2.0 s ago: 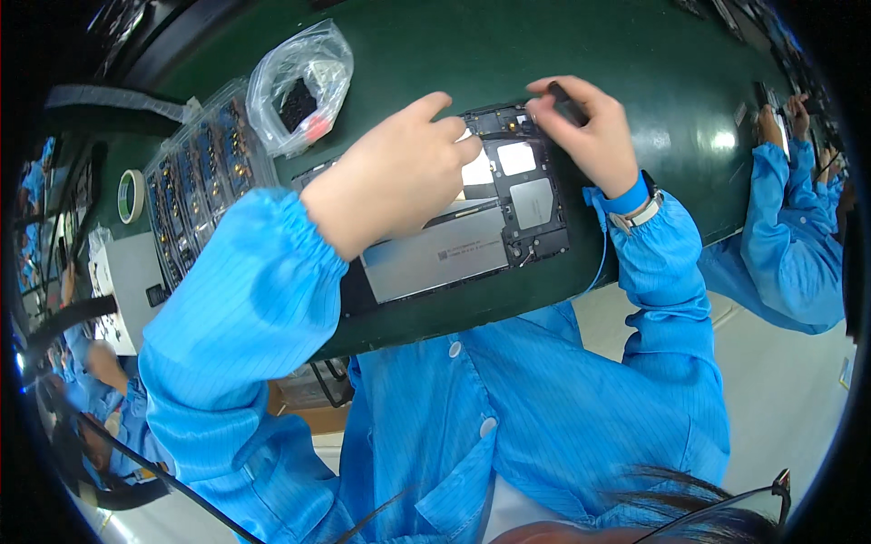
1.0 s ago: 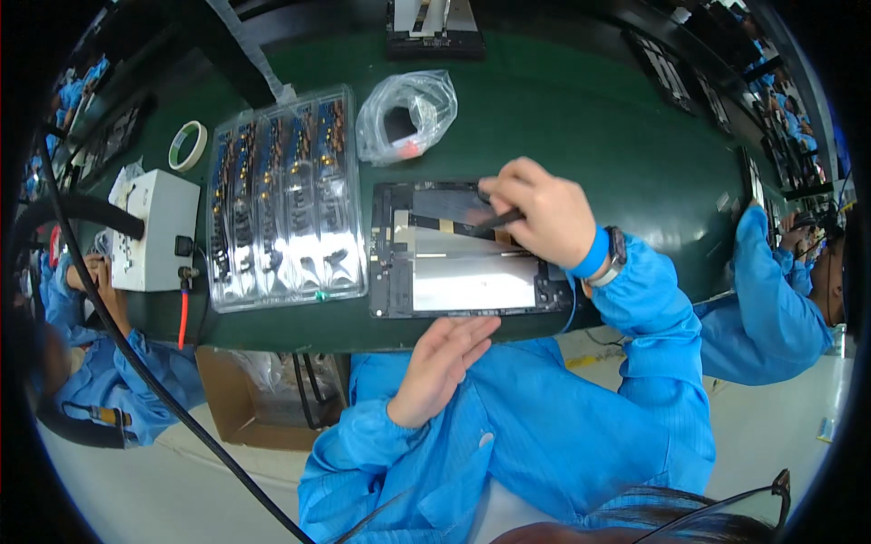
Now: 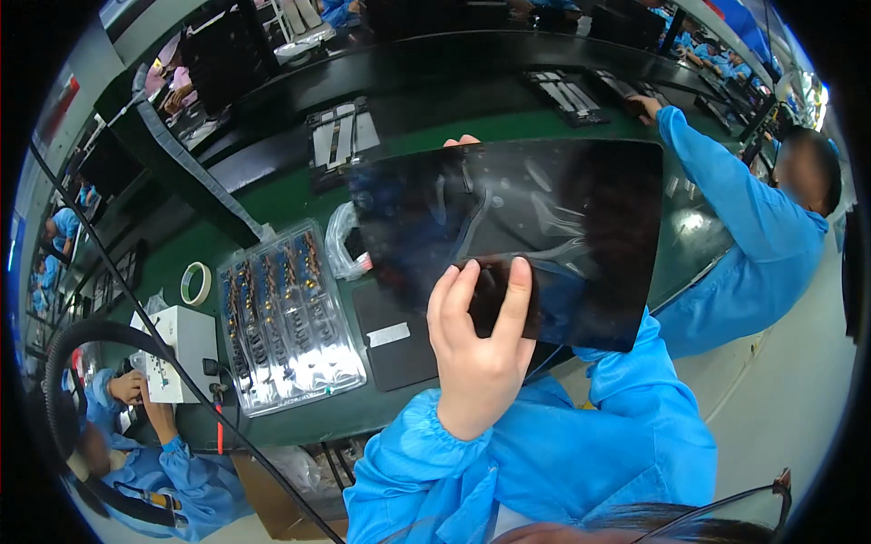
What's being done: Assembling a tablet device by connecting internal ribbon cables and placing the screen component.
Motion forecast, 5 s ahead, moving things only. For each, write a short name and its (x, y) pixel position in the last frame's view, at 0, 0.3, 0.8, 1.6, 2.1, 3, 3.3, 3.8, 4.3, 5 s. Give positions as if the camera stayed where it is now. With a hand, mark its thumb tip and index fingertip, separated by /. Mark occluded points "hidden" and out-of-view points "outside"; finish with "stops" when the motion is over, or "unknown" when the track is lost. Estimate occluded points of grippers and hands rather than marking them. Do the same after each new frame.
open-backed tablet assembly: (506, 242) (436, 241) (378, 320) (437, 278) (426, 137) (394, 130) stops
open-backed tablet assembly: (565, 95) (565, 95) (565, 95) (565, 95) (565, 95) (535, 93) (538, 180) (483, 268) (454, 326) (428, 329)
black tweezers: hidden hidden (457, 282) (483, 367) hidden hidden hidden (562, 229) (564, 321) (435, 200)
left hand: (514, 323)/(523, 266) (497, 316)/(515, 280) (479, 354)/(491, 342) (388, 416)/(401, 397) (454, 389)/(466, 362) (468, 381)/(476, 365) (460, 386)/(470, 365) (456, 386)/(448, 358) (436, 416)/(388, 371) (388, 282)/(367, 250)
right hand: (486, 192)/(465, 143) (484, 200)/(454, 152) (471, 272)/(437, 258) (492, 348)/(480, 313) (475, 169)/(454, 147) (546, 102)/(555, 115) (556, 227)/(554, 238) (529, 252)/(515, 229) (560, 339)/(550, 292) (393, 224)/(402, 226)

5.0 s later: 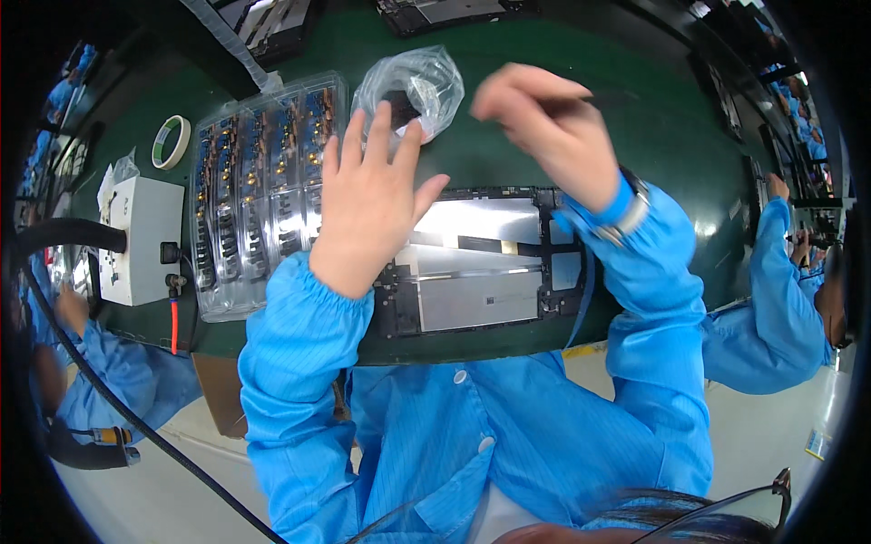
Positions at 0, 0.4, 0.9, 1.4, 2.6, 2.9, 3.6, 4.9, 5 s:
black tweezers: (551, 103) (463, 106) (469, 113) (500, 98) (230, 353) (192, 382) (155, 413) (529, 370) (592, 345)
left hand: (429, 178)/(415, 127) (437, 199)/(427, 160) (437, 201)/(428, 161) (421, 180)/(408, 121) (179, 347)/(165, 291) (157, 407)/(134, 377) (163, 438)/(141, 413) (262, 359)/(254, 319) (294, 349)/(292, 307)
right hand: (481, 110)/(484, 115) (433, 124)/(424, 109) (438, 134)/(429, 119) (462, 114)/(452, 101) (231, 394)/(219, 377) (160, 401)/(163, 382) (166, 436)/(166, 422) (483, 381)/(460, 352) (535, 351)/(521, 319)

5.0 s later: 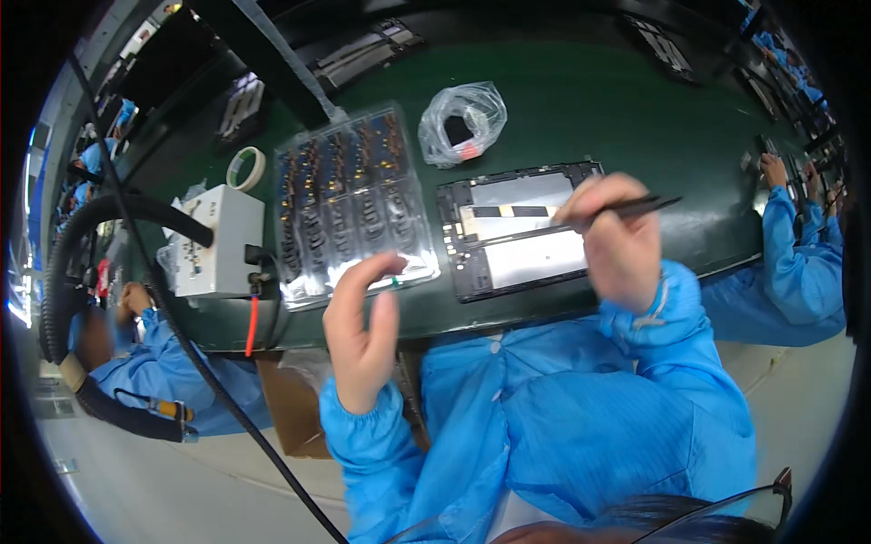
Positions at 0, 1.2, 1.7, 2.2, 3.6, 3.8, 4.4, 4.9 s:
black tweezers: (615, 212) (566, 163) (563, 161) (558, 161) (653, 138) (655, 142) (565, 184) (584, 187)
black ribbon cable with small circuit board: hidden hidden hidden hidden (302, 211) (299, 211) (493, 206) (527, 184)
left hand: (384, 297)/(382, 259) (518, 211)/(517, 175) (515, 212)/(504, 173) (515, 208)/(504, 169) (302, 192)/(296, 184) (298, 191)/(290, 183) (493, 240)/(507, 232) (536, 226)/(537, 201)
right hand: (577, 230)/(558, 207) (542, 179)/(532, 172) (541, 176)/(532, 167) (540, 175)/(531, 168) (630, 140)/(622, 142) (634, 146)/(624, 150) (544, 214)/(520, 221) (541, 206)/(526, 195)

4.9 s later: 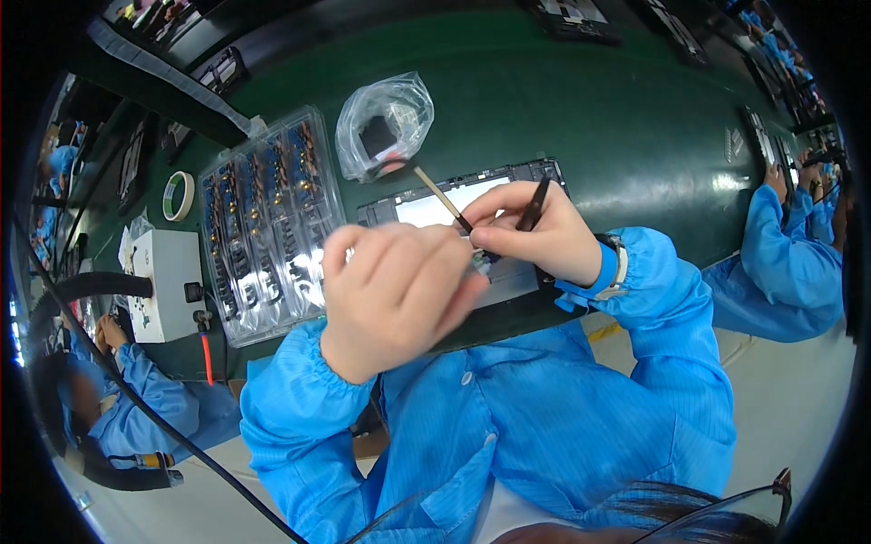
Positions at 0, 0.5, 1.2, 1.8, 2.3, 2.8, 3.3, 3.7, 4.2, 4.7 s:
black tweezers: (532, 211) (555, 282) (573, 320) (525, 335) (550, 284) (533, 297) (535, 302) (593, 293) (617, 152) (473, 219)
black ribbon cable with small circuit board: (456, 215) (480, 225) (515, 289) (448, 323) (471, 291) (448, 273) (449, 291) (504, 297) (561, 154) (457, 180)
left hand: (465, 271)/(461, 248) (460, 268)/(464, 250) (269, 418)/(265, 416) (394, 359)/(349, 325) (454, 297)/(454, 281) (441, 276)/(428, 263) (422, 288)/(418, 275) (308, 332)/(305, 324) (330, 333)/(318, 307) (444, 200)/(428, 144)
right hand: (474, 240)/(459, 222) (498, 274)/(480, 251) (520, 327)/(513, 309) (484, 361)/(470, 347) (484, 306)/(472, 281) (459, 295)/(455, 271) (466, 302)/(457, 285) (529, 285)/(532, 276) (567, 163)/(563, 153) (481, 199)/(476, 189)

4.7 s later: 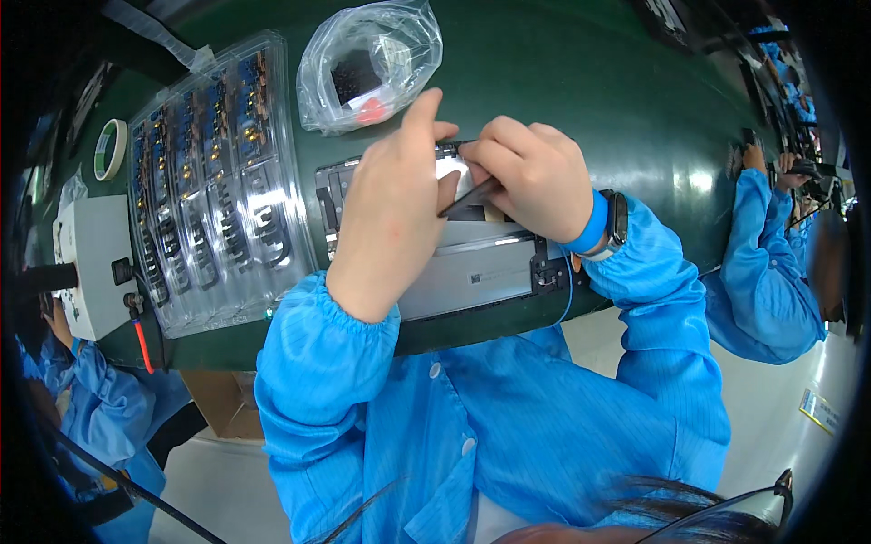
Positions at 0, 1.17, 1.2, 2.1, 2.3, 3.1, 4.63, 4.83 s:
open-backed tablet assembly: (442, 234) (442, 234) (442, 234) (442, 234) (442, 234) (453, 235) (626, 242) (557, 239)
black tweezers: (470, 197) (604, 172) (605, 170) (574, 193) (569, 188) (509, 197) hidden (659, 193)
black ribbon cable with small circuit board: (460, 147) (543, 161) (544, 161) (531, 162) (530, 159) (481, 164) hidden hidden
left hand: (439, 170)/(434, 96) (437, 219)/(457, 172) (437, 220)/(457, 172) (455, 209)/(462, 190) (461, 212)/(465, 196) (471, 356)/(496, 333) (562, 297)/(641, 277) (569, 320)/(590, 279)
right hand: (483, 175)/(480, 161) (573, 168)/(573, 148) (573, 169)/(574, 148) (553, 171)/(555, 147) (551, 166)/(555, 143) (515, 171)/(480, 136) (670, 83)/(669, 16) (624, 167)/(618, 88)

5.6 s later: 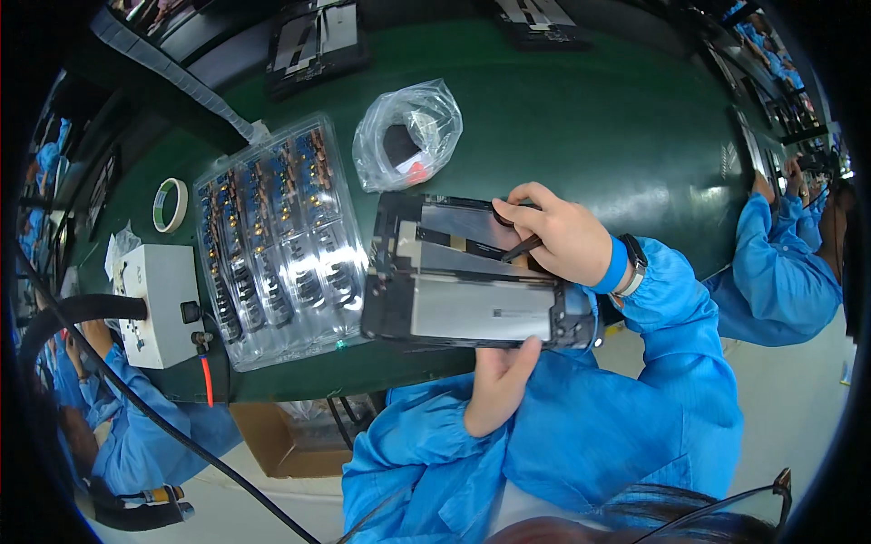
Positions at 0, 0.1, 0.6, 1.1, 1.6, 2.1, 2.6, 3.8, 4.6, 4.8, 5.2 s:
open-backed tablet assembly: (479, 272) (477, 271) (626, 268) (613, 275) (571, 256) (475, 274) (481, 271) (561, 31) (729, 92) stops
black tweezers: (521, 249) (532, 252) (563, 240) (599, 227) (639, 212) (509, 237) (546, 332) hidden (776, 484) (755, 480) (736, 536)
left hand: (531, 344)/(519, 307) (545, 337)/(539, 314) (599, 326)/(659, 304) (589, 333)/(643, 317) (614, 321)/(611, 265) (565, 322)/(568, 309) (418, 377)/(392, 345) (559, 380)/(573, 359) unknown
right hand: (530, 243)/(499, 209) (533, 244)/(506, 206) (572, 213)/(559, 169) (463, 191)/(447, 147) (594, 203)/(566, 161) (526, 232)/(488, 203) (539, 306)/(515, 280) (567, 63)/(554, 43) unknown

